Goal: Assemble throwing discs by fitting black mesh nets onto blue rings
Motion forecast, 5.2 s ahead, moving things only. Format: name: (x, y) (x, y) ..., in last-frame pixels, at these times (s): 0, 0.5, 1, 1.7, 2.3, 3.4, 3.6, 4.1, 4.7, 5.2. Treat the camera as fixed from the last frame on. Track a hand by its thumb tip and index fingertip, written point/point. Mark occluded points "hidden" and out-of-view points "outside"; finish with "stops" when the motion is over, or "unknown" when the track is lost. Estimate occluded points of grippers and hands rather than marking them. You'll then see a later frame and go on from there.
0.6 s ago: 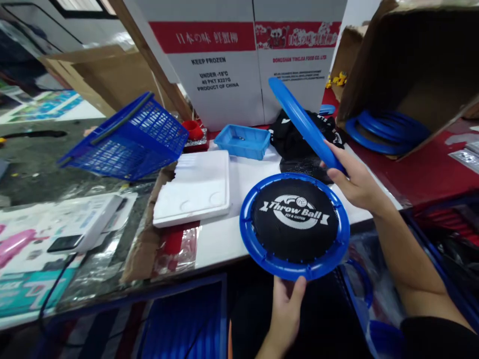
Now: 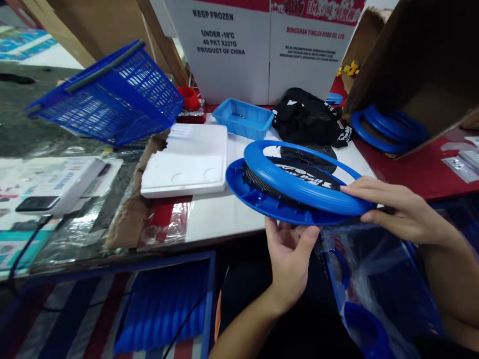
blue ring with printed Throw Ball mesh: (288, 195) (283, 197) (286, 196) (286, 197) (276, 205) (285, 211) (285, 212) (284, 213) (292, 206) (294, 202)
smooth blue cover ring: (308, 177) (297, 177) (287, 188) (284, 197) (275, 204) (287, 208) (287, 209) (287, 211) (294, 205) (297, 201)
left hand: (317, 222)/(284, 196) (309, 214)/(274, 187) (310, 218)/(273, 187) (289, 223)/(272, 197) (271, 241)/(257, 231) (270, 248)/(256, 241) (271, 250)/(260, 243) (270, 250)/(256, 240) (282, 243)/(271, 233) (283, 236)/(272, 226)
right hand: (358, 219)/(343, 188) (349, 210)/(327, 181) (348, 219)/(328, 191) (337, 233)/(316, 205) (301, 260)/(291, 245) (328, 246)/(324, 236) (333, 240)/(326, 233) (330, 238)/(328, 233) (334, 237)/(330, 228) (323, 241)/(326, 225)

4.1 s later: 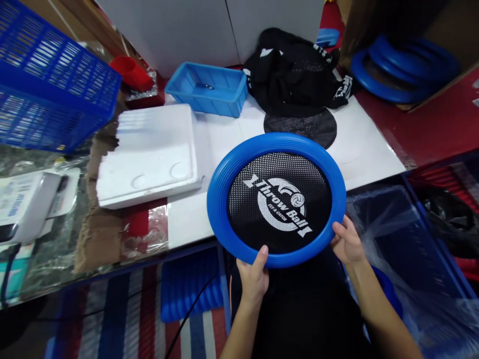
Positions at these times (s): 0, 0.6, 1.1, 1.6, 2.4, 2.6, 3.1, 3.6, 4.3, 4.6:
blue ring with printed Throw Ball mesh: (277, 199) (285, 191) (285, 187) (283, 186) (281, 200) (281, 203) (282, 207) (313, 237) (294, 267) (287, 269)
smooth blue cover ring: (277, 199) (285, 191) (285, 187) (283, 186) (281, 200) (281, 203) (282, 207) (313, 233) (296, 277) (289, 279)
left hand: (265, 243)/(251, 231) (276, 234)/(264, 223) (275, 228)/(264, 216) (279, 229)/(264, 217) (280, 245)/(267, 228) (279, 247)/(266, 230) (246, 242)/(242, 231) (255, 263)/(240, 252) (298, 292)/(291, 270) (284, 293)/(280, 272)
right hand: (330, 221)/(328, 214) (334, 219)/(331, 209) (321, 228)/(324, 208) (320, 225)/(325, 213) (336, 215)/(330, 204) (342, 207)/(332, 200) (340, 209)/(332, 204) (381, 228)/(369, 209) (314, 291)/(315, 275) (310, 291)/(305, 264)

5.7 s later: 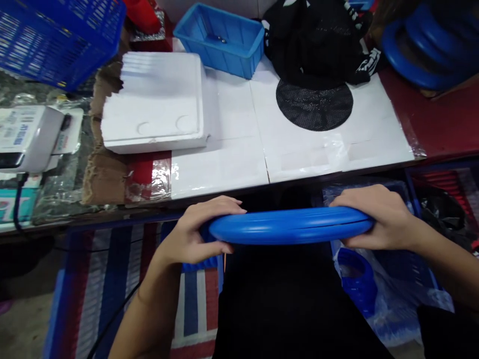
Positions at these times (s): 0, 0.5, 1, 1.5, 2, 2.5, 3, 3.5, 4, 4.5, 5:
blue ring with printed Throw Ball mesh: (290, 223) (300, 230) (295, 222) (303, 223) (303, 225) (303, 222) (297, 222) (299, 220) (306, 223) (319, 220) (329, 212)
smooth blue cover ring: (290, 230) (300, 240) (295, 231) (303, 231) (303, 234) (303, 230) (296, 231) (299, 225) (306, 230) (319, 226) (329, 216)
left hand: (234, 259)/(243, 213) (299, 264)/(295, 231) (250, 249)/(263, 216) (299, 249)/(304, 223) (256, 249)/(271, 219) (295, 250)/(294, 220) (263, 254)/(270, 225) (294, 240)/(293, 213) (286, 250)/(294, 216) (292, 242)/(296, 213) (311, 228)/(321, 202)
right hand: (336, 229)/(327, 214) (321, 256)/(312, 232) (335, 230)/(325, 213) (322, 249)/(313, 224) (342, 238)/(328, 217) (320, 247)/(313, 217) (333, 241)/(326, 212) (310, 234)/(310, 211) (329, 241)/(325, 211) (341, 235)/(348, 202) (350, 224)/(350, 200)

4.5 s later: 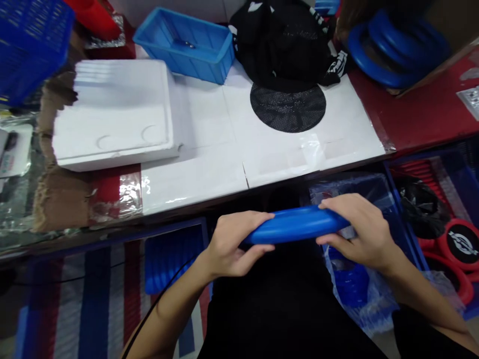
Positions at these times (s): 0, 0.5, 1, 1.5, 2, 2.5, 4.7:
blue ring with printed Throw Ball mesh: (296, 222) (306, 213) (299, 211) (291, 205) (268, 174) (270, 179) (240, 236)
smooth blue cover ring: (296, 228) (306, 217) (299, 215) (292, 203) (268, 173) (270, 179) (240, 241)
left hand: (270, 247)/(272, 218) (289, 231)/(296, 204) (266, 231)/(268, 205) (252, 172)/(242, 183) (256, 85)/(248, 109) (254, 106)/(251, 115) (175, 278)/(208, 228)
right hand: (318, 235)/(320, 203) (327, 223)/(324, 199) (326, 222)/(328, 188) (329, 157)/(327, 165) (261, 82)/(273, 113) (243, 95)/(257, 111) (276, 255)/(273, 220)

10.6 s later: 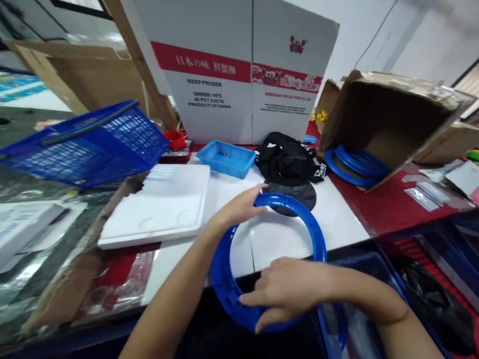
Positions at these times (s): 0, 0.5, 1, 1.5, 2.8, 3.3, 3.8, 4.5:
blue ring with inner pegs: (268, 261) (267, 258) (266, 238) (280, 225) stops
plain black round mesh net: (290, 195) (288, 196) (325, 173) (274, 217) (271, 214) (272, 212) (274, 221) (271, 212)
left hand: (268, 208)/(268, 189) (262, 205)/(267, 197) (249, 199)/(250, 193) (279, 203)/(276, 202) (280, 203)/(270, 202) (277, 193)/(271, 192) (278, 199)/(273, 195) (272, 204)/(279, 204)
right hand: (252, 313)/(245, 290) (307, 183)/(308, 186) (351, 160)/(345, 163) (285, 211)/(280, 214) (279, 192)/(278, 193) (286, 192)/(283, 189) (291, 214)/(286, 209) (284, 210)/(284, 208)

